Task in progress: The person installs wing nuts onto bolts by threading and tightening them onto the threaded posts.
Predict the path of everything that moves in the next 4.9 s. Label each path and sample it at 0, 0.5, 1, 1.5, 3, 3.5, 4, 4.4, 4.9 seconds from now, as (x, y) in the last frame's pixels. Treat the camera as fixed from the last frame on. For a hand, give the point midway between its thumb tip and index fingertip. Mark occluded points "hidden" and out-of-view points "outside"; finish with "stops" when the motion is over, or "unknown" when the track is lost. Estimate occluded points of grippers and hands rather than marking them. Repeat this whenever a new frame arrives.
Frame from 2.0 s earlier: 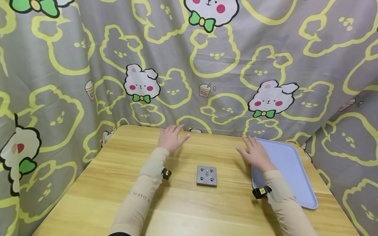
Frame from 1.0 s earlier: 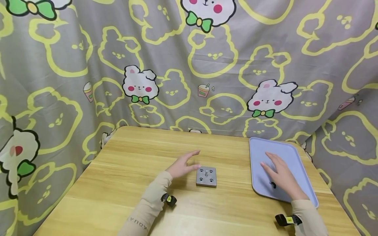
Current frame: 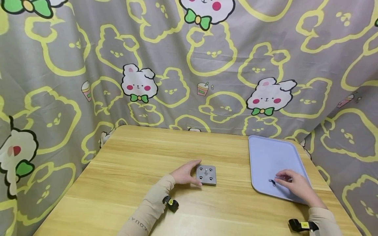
black wing nut: (272, 182) (272, 182) (272, 182) (272, 180) (231, 158) (220, 158) (217, 159) (216, 160) (215, 160)
right hand: (277, 180) (276, 185) (276, 185) (275, 182) (233, 159) (223, 159) (219, 161) (217, 161) (216, 161)

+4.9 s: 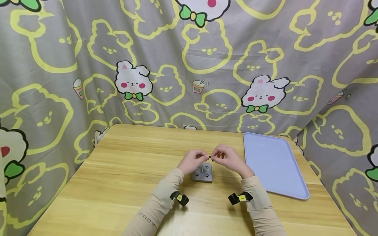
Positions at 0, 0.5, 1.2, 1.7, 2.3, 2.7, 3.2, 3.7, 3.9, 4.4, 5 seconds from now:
black wing nut: (211, 157) (208, 154) (205, 152) (205, 151) (206, 151) (211, 149) (215, 151) (211, 157) (208, 160) (203, 165) (203, 167)
left hand: (209, 158) (206, 155) (203, 153) (203, 154) (202, 152) (199, 149) (201, 160) (198, 171) (197, 173) unknown
right hand: (212, 159) (212, 154) (209, 154) (209, 155) (209, 153) (213, 151) (218, 152) (214, 158) (210, 161) (206, 166) (205, 167)

